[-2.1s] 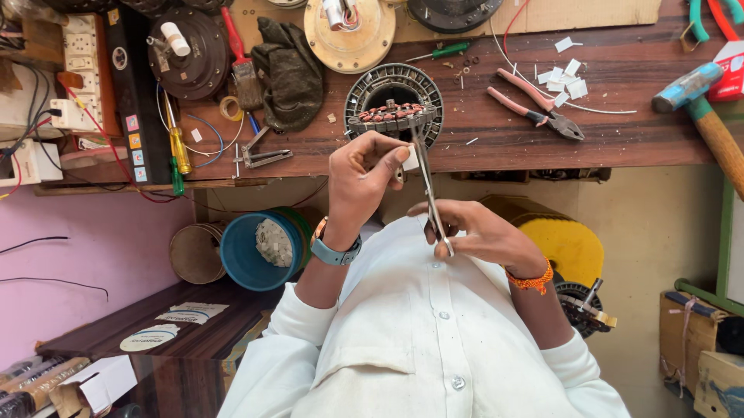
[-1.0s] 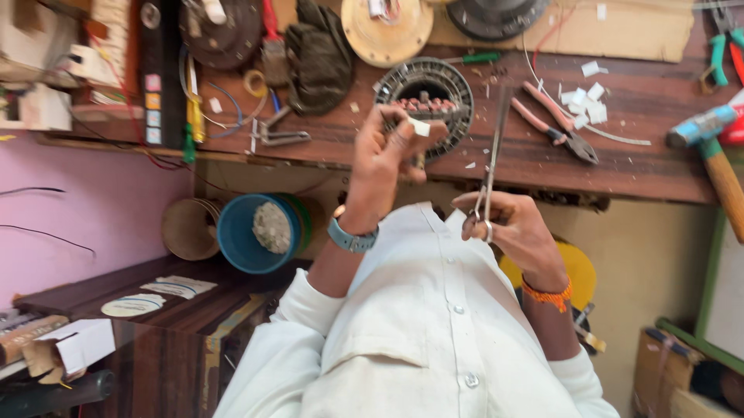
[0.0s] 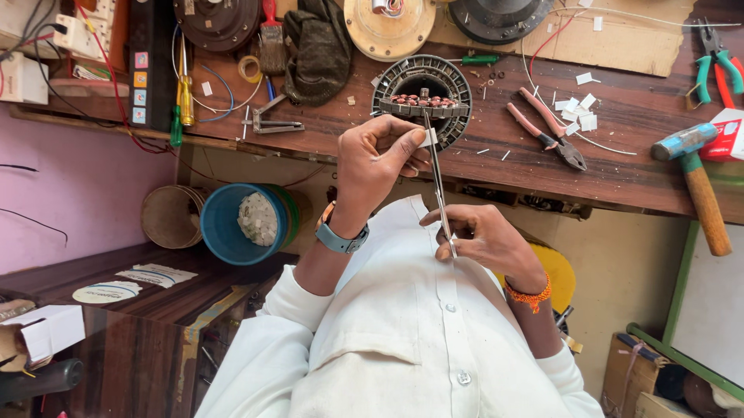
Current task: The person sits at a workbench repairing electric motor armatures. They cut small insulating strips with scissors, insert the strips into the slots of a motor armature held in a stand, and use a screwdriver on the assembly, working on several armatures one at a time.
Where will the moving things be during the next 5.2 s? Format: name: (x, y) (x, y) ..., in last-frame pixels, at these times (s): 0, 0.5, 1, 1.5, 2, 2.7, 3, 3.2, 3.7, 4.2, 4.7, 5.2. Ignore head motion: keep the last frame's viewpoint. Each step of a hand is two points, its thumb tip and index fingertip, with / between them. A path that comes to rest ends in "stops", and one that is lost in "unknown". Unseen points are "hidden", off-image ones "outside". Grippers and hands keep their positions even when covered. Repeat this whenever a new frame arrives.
steel scissors: (438, 189) (446, 192) (491, 154) (499, 131) stops
small white insulating strip: (428, 137) (428, 138) (412, 152) (430, 175) (431, 165) (427, 145) (424, 141) (428, 137) (433, 138) (433, 148) (423, 160) (426, 151)
left hand: (419, 132)/(422, 134) (421, 127)/(425, 130) (405, 151)/(404, 149) (420, 180)/(416, 178) (423, 166)/(426, 165) (422, 149)/(422, 149) (421, 144)/(421, 138) (423, 142)/(425, 134) (428, 141)/(429, 133) (430, 150)/(428, 145) (421, 160)/(418, 159) (421, 150)/(417, 152)
right hand: (438, 255)/(425, 227) (447, 245)/(442, 232) (483, 181)/(492, 178) (437, 181)/(440, 165) (435, 177)/(441, 167) (433, 150)/(432, 140) (427, 144)/(425, 134) (434, 139)/(430, 135) (438, 143)/(438, 127) (431, 156)/(441, 146) (430, 169)/(435, 156) (433, 152)/(437, 142)

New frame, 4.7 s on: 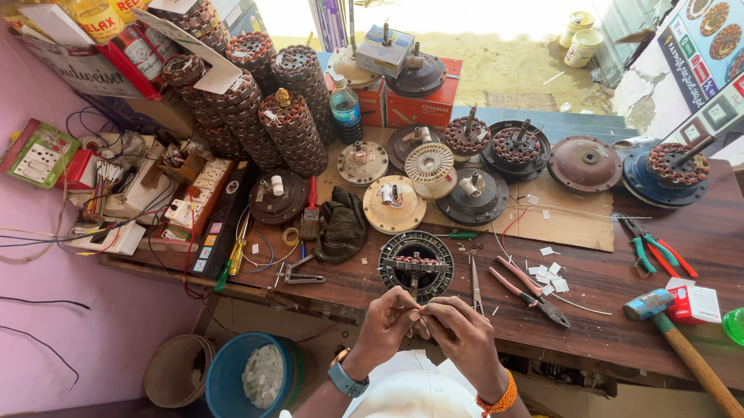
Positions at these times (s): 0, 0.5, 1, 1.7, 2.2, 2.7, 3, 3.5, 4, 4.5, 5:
small white insulating strip: (420, 311) (422, 304) (419, 302) (421, 320) (432, 306) (442, 293) (435, 264) (435, 263) (436, 265) hidden hidden
copper-wound motor armature with shaft: (415, 265) (415, 265) (415, 265) (415, 265) (415, 265) (421, 272) (423, 263) (422, 261) (426, 264) (432, 263) (434, 261)
left hand: (419, 311)/(416, 311) (418, 303)/(415, 305) (414, 306)/(411, 303) (420, 320)/(422, 307) (419, 312)/(418, 300) (421, 283)/(426, 256) (426, 271)/(428, 256) (427, 269)/(429, 253) (430, 269)/(433, 254) (437, 269)/(437, 252) (437, 268)/(437, 250)
right hand: (425, 318)/(428, 307) (428, 305)/(430, 297) (420, 311)/(424, 301) (429, 318)/(430, 319) (428, 316)/(423, 318) (447, 291)/(449, 287) (442, 267)/(444, 263) (441, 265)/(442, 259) (444, 268)/(441, 262) (449, 268)/(443, 262) (453, 267)/(444, 262)

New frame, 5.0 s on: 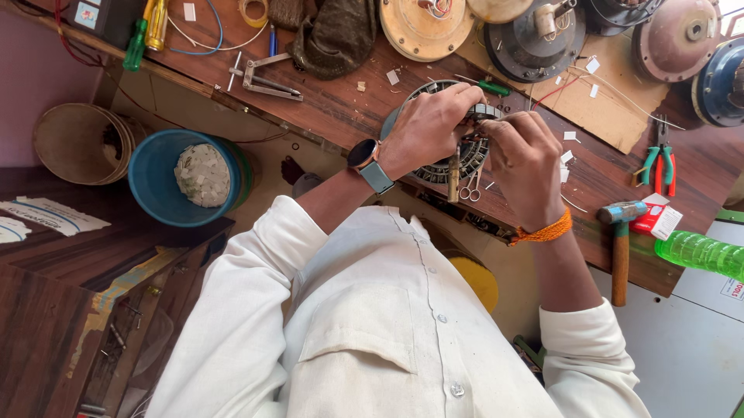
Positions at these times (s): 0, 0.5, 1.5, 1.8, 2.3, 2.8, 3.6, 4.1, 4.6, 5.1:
copper-wound motor armature with shaft: (472, 117) (475, 110) (445, 153) (445, 154) (447, 157) (449, 159) (444, 157) (445, 156) (450, 155) (446, 148)
left hand: (466, 124)/(478, 101) (461, 118)/(478, 97) (443, 166)/(442, 135) (445, 165)/(439, 138) (450, 165)/(439, 144) (451, 168)/(441, 150) (442, 168)/(454, 146) (438, 167)/(442, 143) (436, 159)/(445, 148) (426, 157)/(448, 139)
right hand: (492, 132)/(486, 123) (479, 131)/(478, 114) (445, 167)/(457, 134) (447, 163)/(458, 137) (451, 167)/(459, 141) (452, 170)/(462, 148) (457, 166)/(460, 141) (449, 168)/(455, 144) (451, 164)/(459, 148) (491, 128)/(492, 121)

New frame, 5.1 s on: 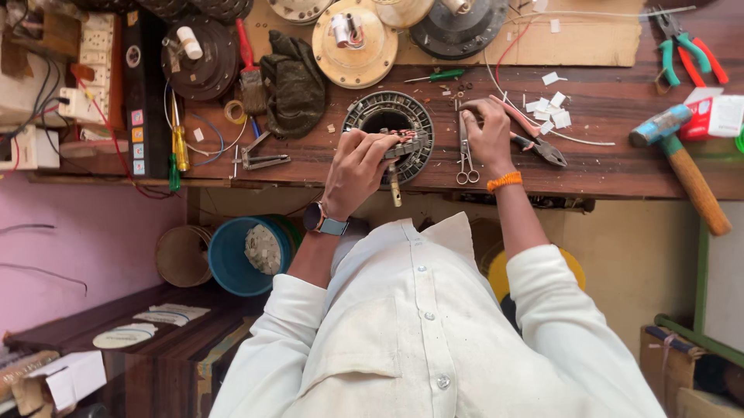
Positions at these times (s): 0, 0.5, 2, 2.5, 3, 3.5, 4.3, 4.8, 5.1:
copper-wound motor armature with shaft: (395, 146) (393, 150) (388, 160) (389, 170) (403, 175) (404, 176) (393, 150) stops
green-handled screwdriver: (437, 77) (432, 79) (402, 180) (399, 185) (408, 201) (416, 216) (478, 157) (476, 131) (471, 118)
left hand: (392, 160)/(396, 138) (398, 169)/(399, 140) (386, 180)/(383, 151) (383, 189)/(382, 162) (392, 196)/(400, 168) (392, 192)/(405, 170) (387, 165)/(390, 139) (395, 161)/(392, 145) (395, 163)/(391, 135)
right hand: (463, 108)/(462, 101) (433, 83)/(427, 69) (399, 198)/(395, 172) (395, 193)/(385, 195) (406, 196)/(385, 208) (419, 225)/(414, 241) (473, 165)/(475, 167) (472, 139)/(476, 136) (469, 125)/(477, 118)

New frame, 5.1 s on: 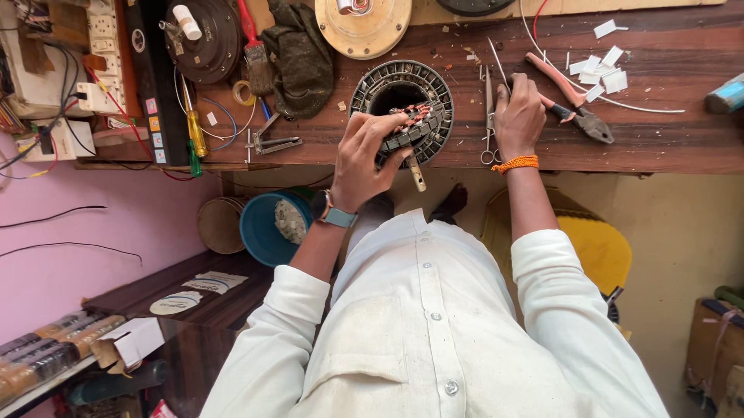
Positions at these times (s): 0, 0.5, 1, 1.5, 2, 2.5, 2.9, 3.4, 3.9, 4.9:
copper-wound motor armature with shaft: (409, 129) (414, 115) (403, 113) (403, 113) (403, 113) (404, 103) (407, 92) stops
green-handled screwdriver: (505, 81) (527, 84) (498, 174) (456, 202) (468, 193) (532, 134) (488, 93) (457, 63) (436, 65) (477, 70)
left hand: (409, 146)/(402, 118) (393, 138)/(404, 107) (440, 180)/(444, 127) (434, 210)/(438, 196) (435, 190)/(439, 178) (404, 115)/(399, 87) (407, 102)/(402, 73) (415, 101)/(410, 67) (415, 107)/(414, 66) (411, 105)/(419, 67)
right hand: (503, 87)/(513, 78) (525, 101)/(538, 84) (535, 176)/(520, 155) (478, 203)/(462, 196) (471, 200)/(486, 186) (565, 138)/(559, 127) (496, 97)/(525, 53) (458, 66)/(465, 23) (435, 75)/(427, 32) (468, 79)/(480, 50)

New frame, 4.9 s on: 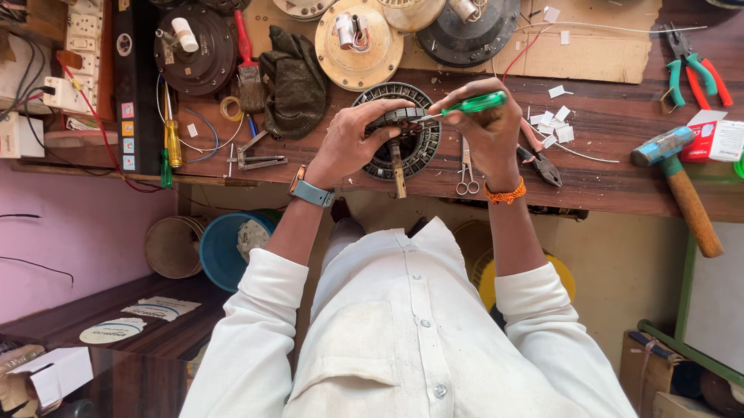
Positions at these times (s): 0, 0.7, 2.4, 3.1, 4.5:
copper-wound motor armature with shaft: (395, 120) (392, 132) (374, 131) hidden hidden
green-handled screwdriver: (458, 109) (408, 131) (428, 126) stops
left hand: (399, 134)/(409, 102) (400, 135)/(412, 103) (289, 74)/(277, 53) (471, 197)/(486, 175) unknown
right hand: (450, 115)/(460, 93) (406, 133)/(412, 118) (493, 279)/(489, 274) (593, 205)/(598, 206) unknown

